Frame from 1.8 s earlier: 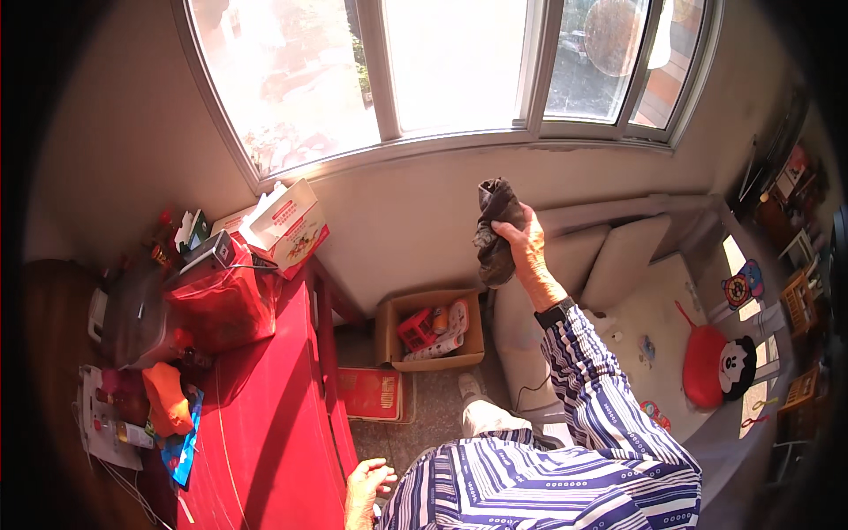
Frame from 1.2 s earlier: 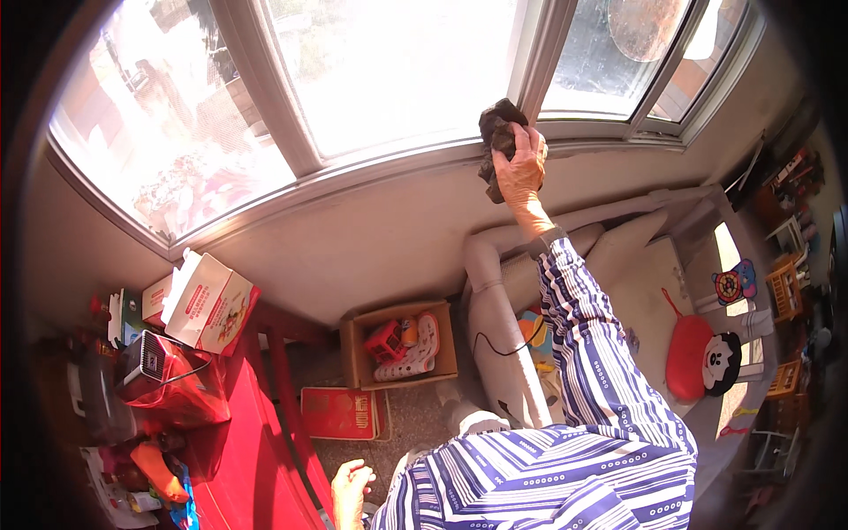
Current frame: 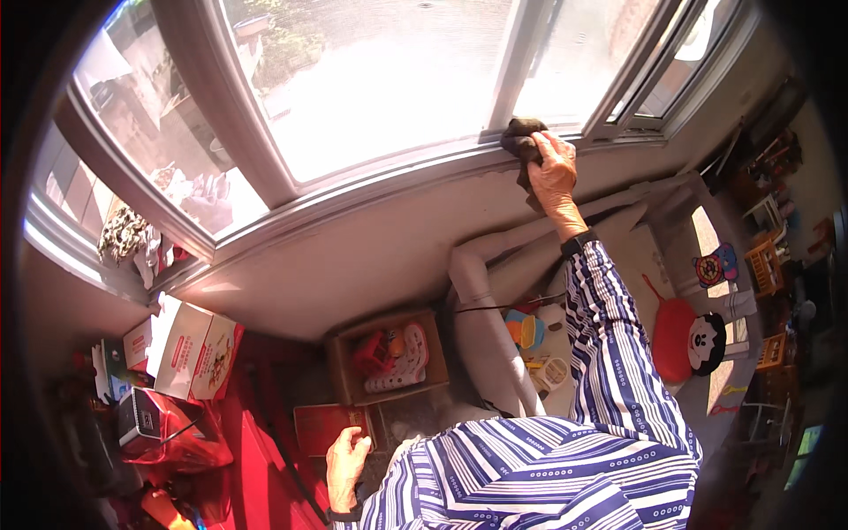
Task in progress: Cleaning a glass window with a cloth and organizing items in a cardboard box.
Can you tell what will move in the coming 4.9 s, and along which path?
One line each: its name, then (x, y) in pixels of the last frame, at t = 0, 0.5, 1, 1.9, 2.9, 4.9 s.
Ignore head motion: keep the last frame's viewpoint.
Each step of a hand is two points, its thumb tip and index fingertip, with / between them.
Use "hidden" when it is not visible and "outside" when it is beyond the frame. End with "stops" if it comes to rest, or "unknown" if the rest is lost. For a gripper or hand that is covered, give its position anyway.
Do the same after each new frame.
dark cleaning cloth: (525, 148) (506, 158) (441, 171) (190, 210) hidden (259, 206)
sliding window screen: (351, 79) (335, 72) (269, 62) hidden hidden hidden
left hand: (369, 441)/(359, 431) (326, 408)/(317, 393) (231, 358)/(210, 334) (199, 340)/(174, 310) (301, 507)/(298, 490) (334, 481)/(322, 462)
right hand: (538, 157)/(535, 134) (518, 163)/(515, 135) (458, 178)/(447, 148) (228, 212)/(182, 170) unknown

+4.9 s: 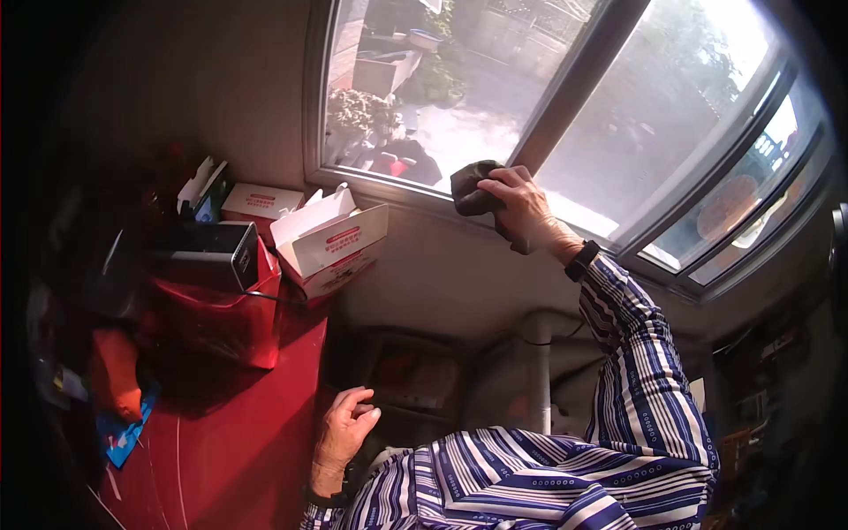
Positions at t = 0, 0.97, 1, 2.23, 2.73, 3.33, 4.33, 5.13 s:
dark cleaning cloth: (478, 192) hidden hidden hidden (483, 297) (362, 210) hidden (547, 281)
left hand: (375, 414)/(370, 395) (331, 163)/(333, 141) (329, 155)/(332, 132) (311, 183)/(310, 143) (356, 322)/(346, 305) (380, 317)/(373, 303) (343, 209)/(362, 175) (285, 210)/(299, 174)
right hand: (498, 197)/(485, 177) (327, 190)/(325, 177) (325, 190)/(323, 177) (405, 195)/(393, 198) (482, 283)/(472, 277) (382, 213)/(371, 190) (432, 214)/(425, 204) (553, 263)/(549, 243)

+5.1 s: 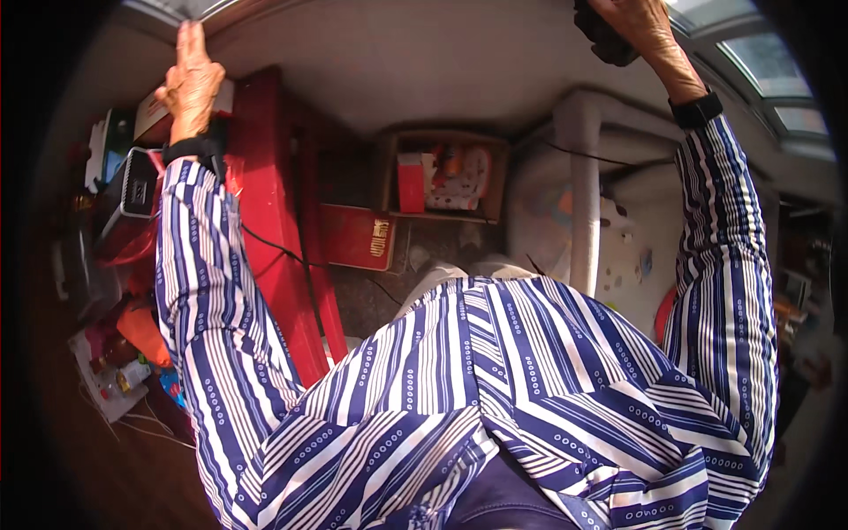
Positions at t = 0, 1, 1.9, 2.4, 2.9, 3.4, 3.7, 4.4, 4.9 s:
dark cleaning cloth: (604, 33) outside (730, 81) (756, 106) (699, 57) (701, 87) (713, 92) (707, 121) (699, 128)
left hand: (203, 60)/(198, 21) (205, 74)/(191, 40) (190, 90)/(169, 59) (204, 80)/(174, 58) (187, 80)/(166, 54) (217, 78)/(187, 52) (244, 44)/(213, 22) (276, 26)/(243, 1) outside
right hand: (608, 7)/outside outside (734, 90)/(746, 84) (761, 114)/(769, 109) (701, 71)/(710, 54) (711, 77)/(710, 58) (723, 86)/(723, 70) (717, 119)/(720, 112) (704, 127)/(707, 119)

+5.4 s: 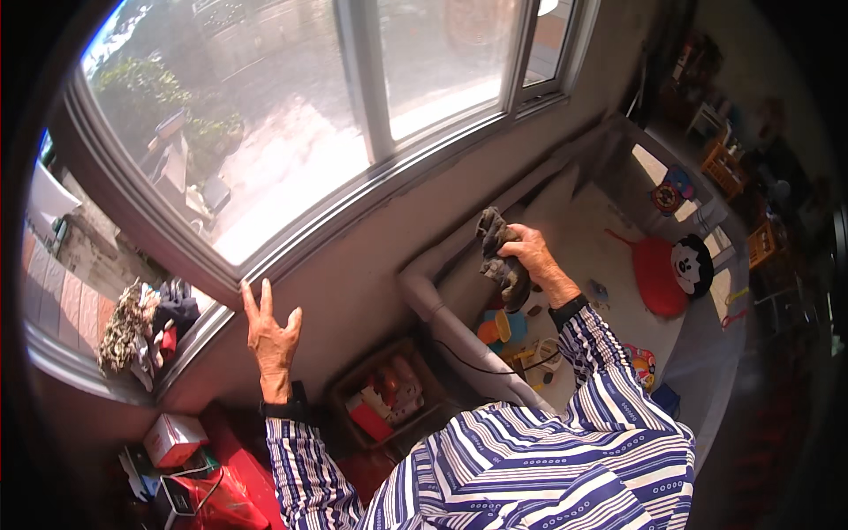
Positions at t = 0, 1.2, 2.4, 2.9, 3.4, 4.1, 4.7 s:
dark cleaning cloth: (501, 254) (483, 283) (460, 232) (362, 196) (260, 282) (261, 285) hidden
sliding window screen: (292, 86) (381, 34) hidden hidden hidden hidden hidden
left hand: (294, 311)/(264, 279) (374, 213)/(328, 189) (342, 241)/(323, 218) (228, 290)/(209, 279) (226, 303)/(216, 270) (232, 269)/(230, 261) (240, 265)/(235, 260)
right hand: (502, 250)/(497, 238) (489, 278)/(474, 263) (465, 232)/(458, 208) (366, 196)/(363, 175) (272, 287)/(258, 266) (265, 286)/(259, 261) unknown

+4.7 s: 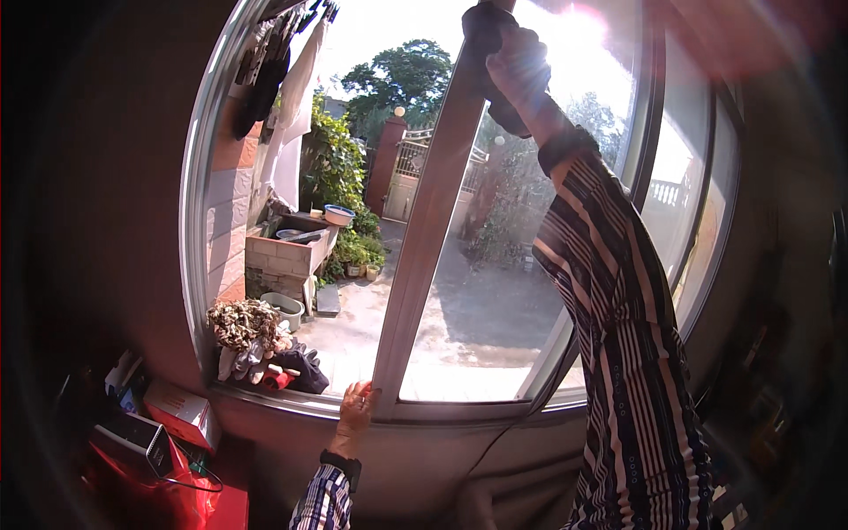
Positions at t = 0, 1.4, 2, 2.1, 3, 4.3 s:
dark cleaning cloth: (488, 56) (475, 21) (601, 101) (604, 122) (621, 133) (588, 96)
left hand: (377, 391)/(373, 382) (362, 396)/(356, 388) (374, 396)/(372, 389) (359, 396)/(355, 391) (369, 395)/(366, 392) (370, 396)/(366, 392)
right hand: (494, 50)/(499, 34) (483, 33)/(478, 10) (609, 112)/(608, 89) (611, 78)/(603, 79) (643, 84)/(646, 89) (603, 80)/(603, 70)

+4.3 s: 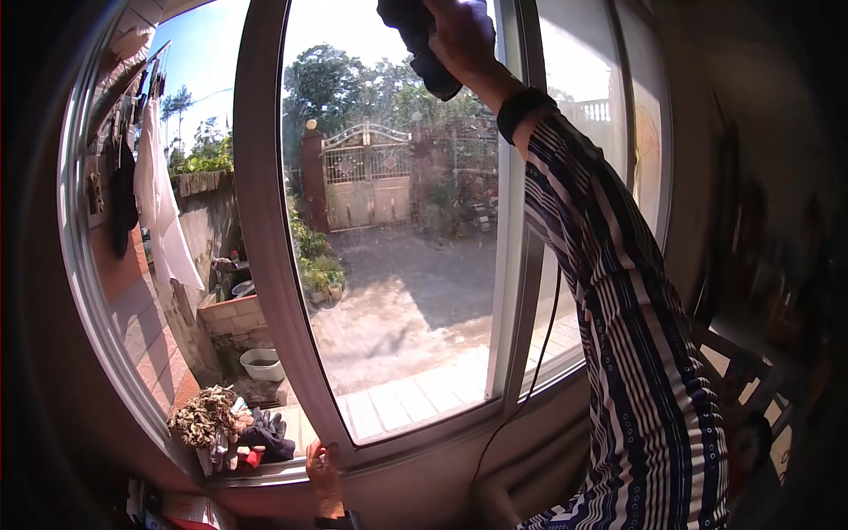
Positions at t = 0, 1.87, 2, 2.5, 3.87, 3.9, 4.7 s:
dark cleaning cloth: (421, 42) (336, 153) (266, 209) (358, 468) (488, 421) (481, 427) (354, 499)
sliding window screen: (603, 139) (603, 139) (603, 139) (603, 139) (545, 333) (538, 344) (398, 399)
left hand: (333, 446)/(330, 442) (332, 448)/(326, 443) (335, 445)/(328, 440) (331, 452)/(327, 434) (309, 522)/(302, 510) (306, 523)/(299, 512) outside
right hand: (432, 16)/(428, 4) (299, 101)/(283, 83) (290, 220)/(268, 208) (382, 484)/(364, 480) (500, 408)/(488, 374) (488, 412)/(476, 379) (348, 488)/(332, 431)

